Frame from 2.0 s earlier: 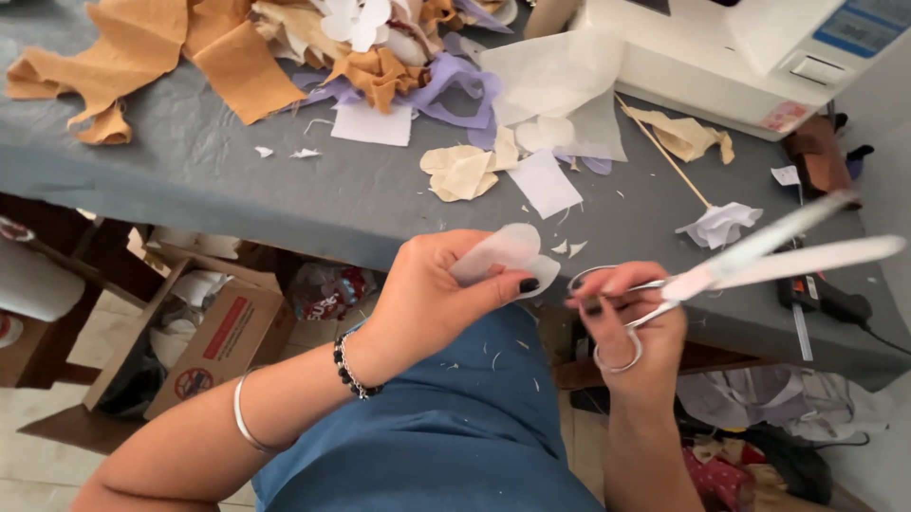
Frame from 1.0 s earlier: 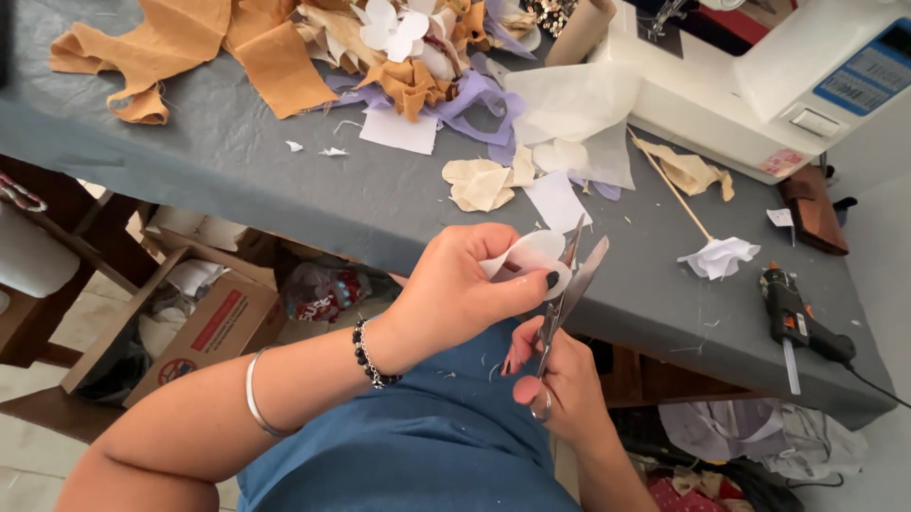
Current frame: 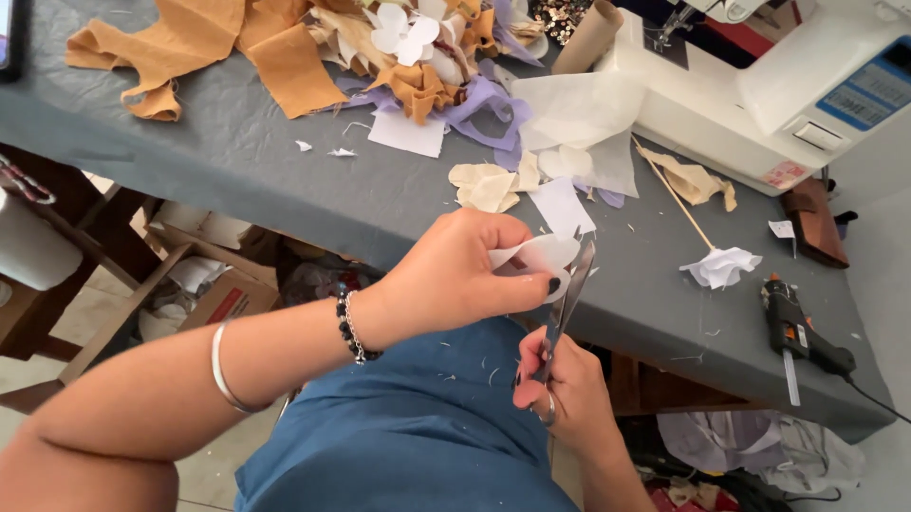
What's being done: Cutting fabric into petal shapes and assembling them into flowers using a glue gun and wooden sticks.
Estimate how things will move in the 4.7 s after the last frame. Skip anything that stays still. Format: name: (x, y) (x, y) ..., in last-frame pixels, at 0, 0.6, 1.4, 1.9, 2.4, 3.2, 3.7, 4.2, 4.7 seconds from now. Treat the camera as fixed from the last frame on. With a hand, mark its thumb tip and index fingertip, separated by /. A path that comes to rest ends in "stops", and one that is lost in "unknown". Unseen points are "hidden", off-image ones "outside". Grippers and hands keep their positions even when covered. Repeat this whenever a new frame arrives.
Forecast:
sheer white fabric petal cutout: (544, 259) (545, 249) (549, 237) (552, 244) (555, 293) (548, 289) (523, 250) (527, 285) (529, 330)
silver metal scissors: (559, 316) (559, 318) (554, 318) (555, 321) (552, 351) (557, 342) (618, 256) (603, 216) (608, 217)
left hand: (538, 281)/(473, 260) (525, 272)/(518, 279) (519, 263)/(509, 271) (525, 263)/(519, 266) (535, 283)/(495, 291) (529, 280)/(497, 294) (508, 249)/(490, 282) (514, 290)/(546, 301) (521, 340)/(530, 323)
right hand: (525, 394)/(531, 375) (522, 396)/(534, 376) (517, 396)/(534, 380) (518, 400)/(535, 383) (528, 400)/(538, 384) (529, 399)/(541, 383) (580, 314)/(605, 306) (633, 245)/(620, 241) (556, 336)/(554, 333)

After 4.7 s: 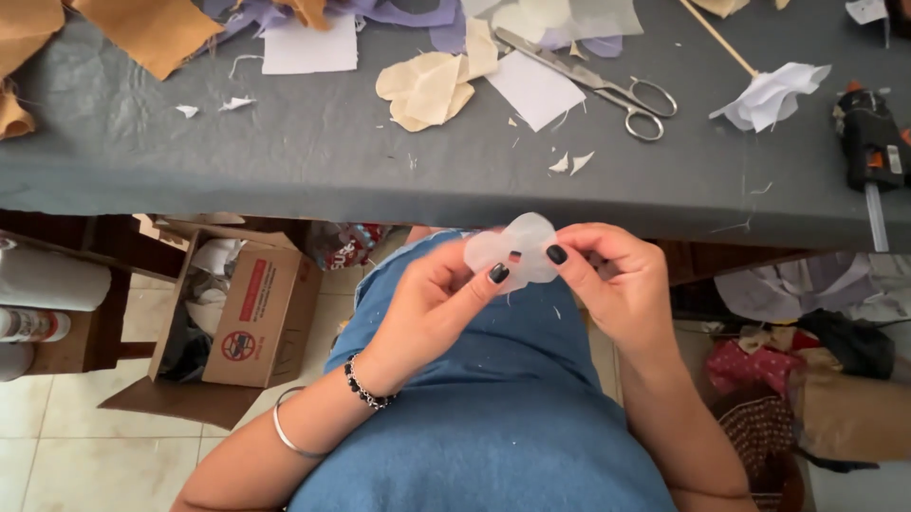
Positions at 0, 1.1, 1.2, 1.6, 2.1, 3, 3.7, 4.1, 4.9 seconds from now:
sheer white fabric petal cutout: (517, 253) (511, 239) (505, 236) (466, 251) (460, 221) (514, 242) (510, 217) (494, 212) (530, 223)
silver metal scissors: (591, 80) (595, 81) (595, 79) (638, 70) (622, 243) (691, 172) (665, 213) (590, 272) (534, 286)
left hand: (504, 271)/(516, 246) (480, 273)/(496, 241) (472, 272)/(489, 238) (464, 270)/(455, 252) (433, 239)/(461, 222) (492, 286)/(528, 285) (503, 260)/(521, 226) (483, 255)/(491, 252) (489, 254)/(528, 271)
right hand: (552, 251)/(551, 247) (653, 117)/(630, 89) (663, 121)/(630, 85) (660, 122)/(677, 81) (591, 351)/(577, 269) (569, 251)/(604, 240) (559, 253)/(599, 246) (561, 381)/(545, 290) (535, 392)/(520, 326)

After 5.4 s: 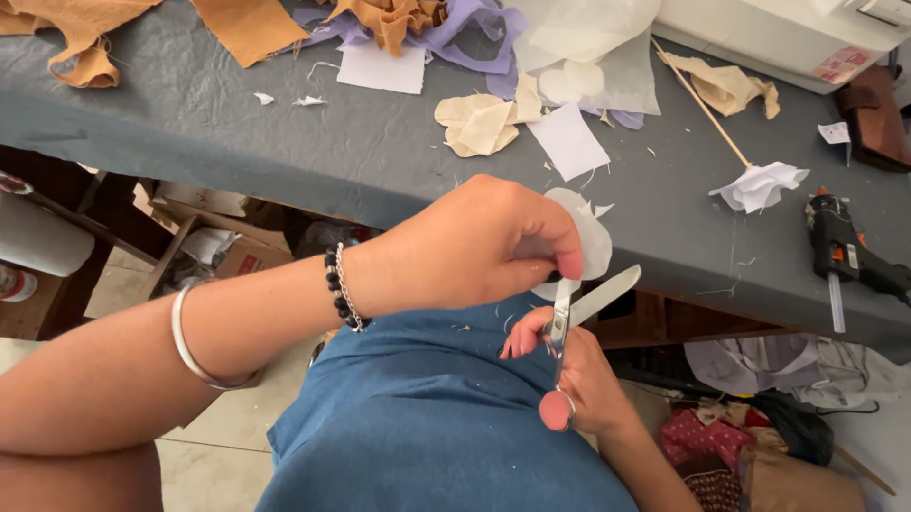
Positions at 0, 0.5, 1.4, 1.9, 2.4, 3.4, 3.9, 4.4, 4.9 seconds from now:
sheer white fabric petal cutout: (587, 242) (584, 244) (583, 232) (576, 233) (562, 247) (559, 273) (554, 273) (546, 273) (528, 268)
silver metal scissors: (561, 316) (562, 312) (563, 306) (556, 308) (567, 315) (579, 319) stops
left hand: (539, 263)/(566, 280) (537, 269)/(564, 283) (530, 258)/(560, 278) (518, 256)/(547, 278) (525, 286)/(562, 277) (532, 354)/(569, 289) (527, 351)/(566, 288) (514, 337)/(547, 294) (494, 313)/(527, 292)
right hand: (561, 410)/(526, 355) (555, 403)/(531, 354) (550, 393)/(537, 357) (538, 391)/(538, 363) (552, 392)/(547, 362) (561, 390)/(552, 364) (558, 387)/(551, 359) (555, 382)/(557, 361) (548, 389)/(561, 366)

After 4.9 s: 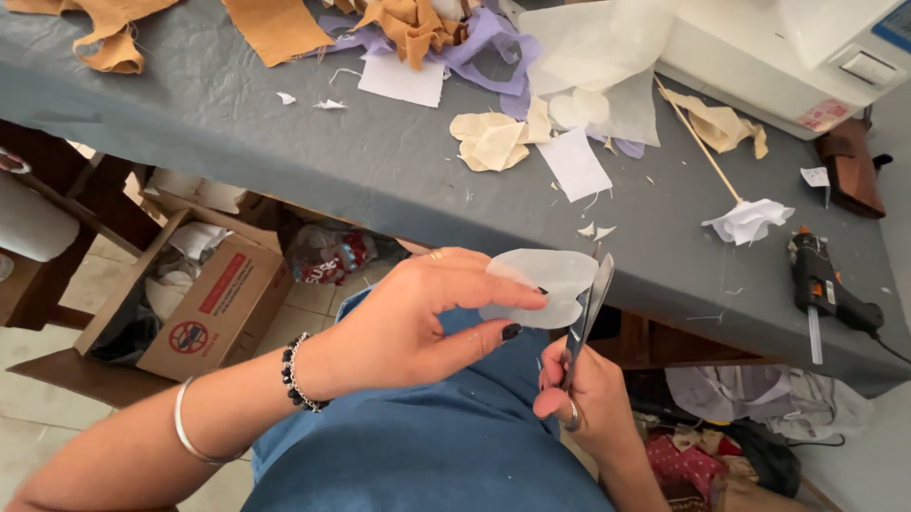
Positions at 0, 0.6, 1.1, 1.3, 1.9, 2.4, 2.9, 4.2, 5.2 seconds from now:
sheer white fabric petal cutout: (544, 284) (542, 265) (551, 275) (546, 272) (544, 264) (546, 256) (550, 249) (558, 298) (531, 304)
silver metal scissors: (579, 333) (580, 332) (581, 337) (579, 336) (580, 336) (580, 334) (581, 335) (661, 330) (660, 328)
left hand: (508, 326)/(542, 307) (514, 300)/(525, 295) (515, 305)/(533, 308) (512, 303)/(530, 306) (503, 292)/(527, 293) (498, 268)/(520, 275) (488, 253)/(532, 256) (533, 323)/(538, 287) (521, 294)/(513, 266)
right hand: (548, 405)/(557, 383) (543, 410)/(557, 389) (550, 416)/(557, 387) (548, 417)/(559, 389) (547, 411)/(560, 389) (541, 413)/(558, 393) (541, 415)/(559, 398) (572, 330)/(606, 335) (574, 325)/(611, 335)

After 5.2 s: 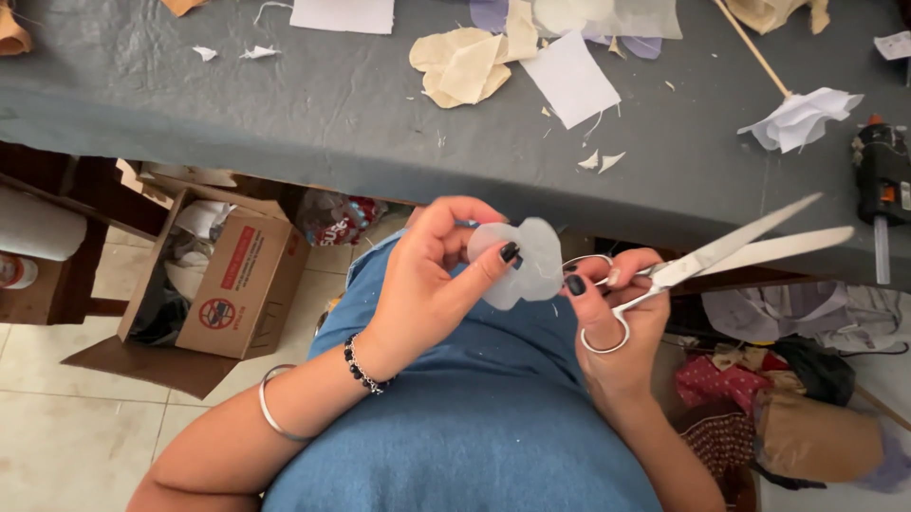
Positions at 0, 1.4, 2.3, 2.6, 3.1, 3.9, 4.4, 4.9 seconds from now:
sheer white fabric petal cutout: (520, 262) (497, 228) (502, 235) (526, 270) (543, 269) (551, 289) (578, 282) (758, 148)
silver metal scissors: (678, 270) (546, 294) (685, 178) (716, 182) (660, 247) (654, 146) (625, 77) (625, 77)
white fabric flower on a wooden stick: (797, 110) (797, 110) (797, 110) (797, 110) (797, 110) (797, 110) (790, 111) outside
left hand: (506, 251)/(495, 219) (502, 258)/(504, 224) (474, 253)/(497, 225) (523, 272)/(523, 237) (528, 257)/(541, 237) (525, 278)/(547, 265) (567, 268)/(591, 254) (763, 104)/(787, 90)
right hand: (576, 276)/(620, 282) (526, 380)/(507, 311) (638, 252)/(689, 207) (629, 250)/(662, 236) (564, 282)/(602, 274) (638, 224)/(679, 182) (803, 45)/(802, 26) outside

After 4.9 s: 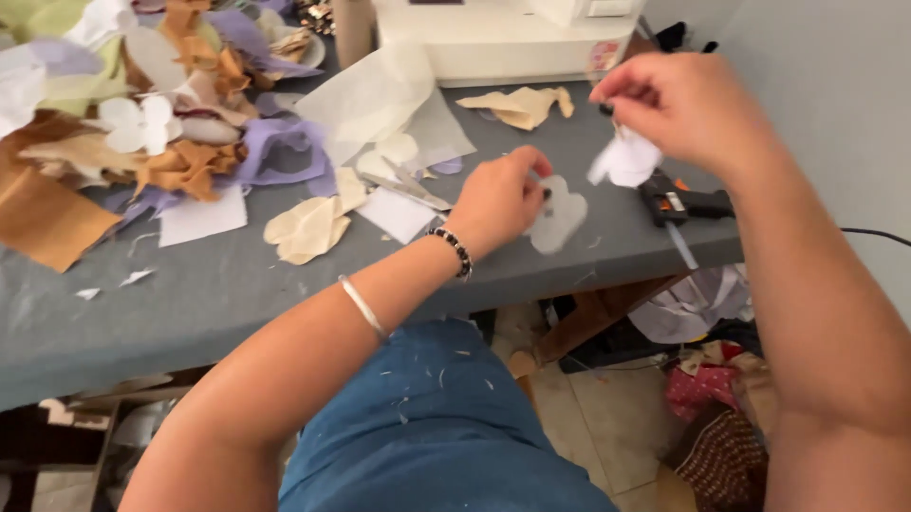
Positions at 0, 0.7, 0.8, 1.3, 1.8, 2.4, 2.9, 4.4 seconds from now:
sheer white fabric petal cutout: (555, 213) (537, 217) stops
white fabric flower on a wooden stick: (623, 151) (625, 184) (614, 191) (605, 186) (669, 200) stops
black hot glue gun: (672, 201) (672, 201) (672, 201) (736, 203) (744, 274) (738, 274) (736, 273) (747, 280)
left hand: (531, 189)/(542, 175) (611, 295)/(614, 297) (600, 300)/(610, 302) (610, 291)/(618, 300) (671, 313)/(673, 326) (670, 321)/(667, 328) (675, 328)/(662, 336) (679, 331)/(670, 342)
right hand: (618, 109)/(599, 106) (724, 188)/(703, 170) (722, 228)/(692, 168) (711, 239)/(740, 198) (716, 282)/(756, 260) (711, 280)/(755, 258) (708, 279)/(755, 254) (716, 288)/(764, 263)

